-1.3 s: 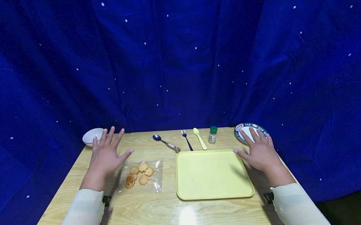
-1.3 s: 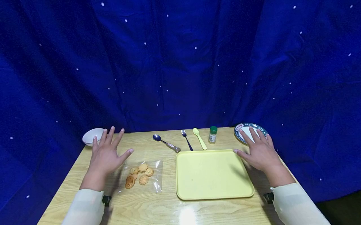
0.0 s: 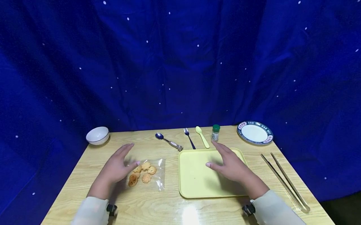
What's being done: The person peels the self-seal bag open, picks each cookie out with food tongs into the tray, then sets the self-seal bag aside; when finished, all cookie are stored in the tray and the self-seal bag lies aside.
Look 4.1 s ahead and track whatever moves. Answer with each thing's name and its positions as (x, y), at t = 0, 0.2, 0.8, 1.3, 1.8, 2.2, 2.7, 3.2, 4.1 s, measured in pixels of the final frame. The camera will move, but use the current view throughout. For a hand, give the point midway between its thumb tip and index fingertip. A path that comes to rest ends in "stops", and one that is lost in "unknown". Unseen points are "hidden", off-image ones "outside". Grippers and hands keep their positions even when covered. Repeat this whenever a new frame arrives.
left hand: (141, 150) (144, 155) (151, 165) stops
right hand: (210, 149) (200, 153) (174, 171) (163, 179) (163, 183) (165, 183) (165, 183) (168, 181) (167, 180)

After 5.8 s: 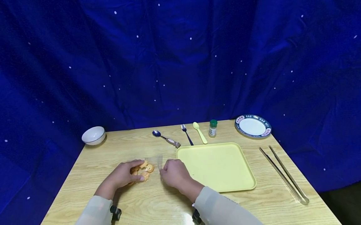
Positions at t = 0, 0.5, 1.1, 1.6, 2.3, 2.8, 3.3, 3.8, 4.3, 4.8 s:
right hand: (167, 170) (166, 168) (163, 166) (167, 164) (171, 163) (165, 163) (164, 160) (169, 159) (171, 158) (172, 159)

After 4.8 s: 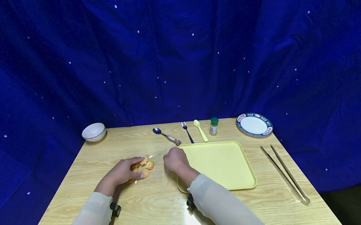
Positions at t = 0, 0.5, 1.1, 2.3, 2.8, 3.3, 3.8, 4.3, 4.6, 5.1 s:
right hand: (172, 157) (169, 156) (167, 163) (170, 169) stops

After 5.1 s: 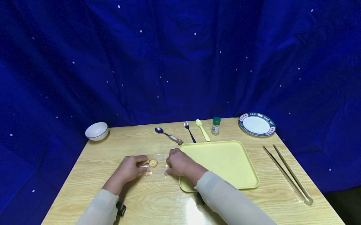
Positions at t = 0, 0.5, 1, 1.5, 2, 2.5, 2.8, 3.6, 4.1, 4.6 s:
metal food tongs: (289, 174) (289, 174) (289, 174) (289, 174) (289, 174) (289, 174) (289, 174) (288, 174) (289, 171) (254, 154)
left hand: (153, 161) (152, 160) (149, 159) (147, 156) stops
right hand: (172, 169) (172, 169) (172, 169) (172, 169) (173, 161) (222, 143) (257, 141) (284, 171) (282, 168) (253, 156)

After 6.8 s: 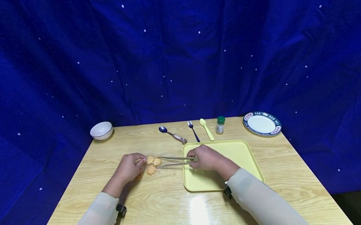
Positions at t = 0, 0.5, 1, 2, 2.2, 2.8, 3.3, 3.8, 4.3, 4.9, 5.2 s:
metal food tongs: (191, 161) (190, 160) (191, 161) (228, 156) (229, 157) (213, 160) (204, 163) (203, 165) (194, 166) (185, 168) (190, 167)
round smiley-face cookie: (157, 162) (157, 162) (159, 162) (195, 152) stops
right hand: (190, 160) (190, 159) (192, 162) (228, 157) (228, 158) (215, 160) (206, 163) (204, 165) (194, 166) (187, 168) (192, 167)

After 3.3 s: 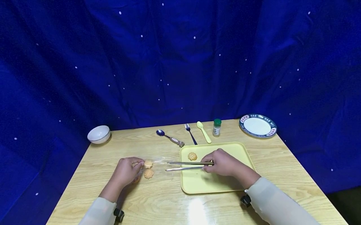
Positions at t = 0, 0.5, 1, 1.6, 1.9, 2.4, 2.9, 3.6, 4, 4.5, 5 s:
metal food tongs: (201, 165) (200, 167) (191, 168) (182, 170) (187, 170) (210, 166) (238, 159) (244, 160) (245, 160) (219, 162) (196, 164)
ridged shell-shaped cookie: (148, 174) (148, 174) (148, 174) (148, 174) (153, 173) (176, 166) (204, 154) (210, 155) (210, 155) (210, 155) hidden
right hand: (203, 165) (201, 167) (192, 168) (184, 170) (189, 169) (213, 166) (240, 158) (244, 159) (245, 158) (221, 163) (197, 165)

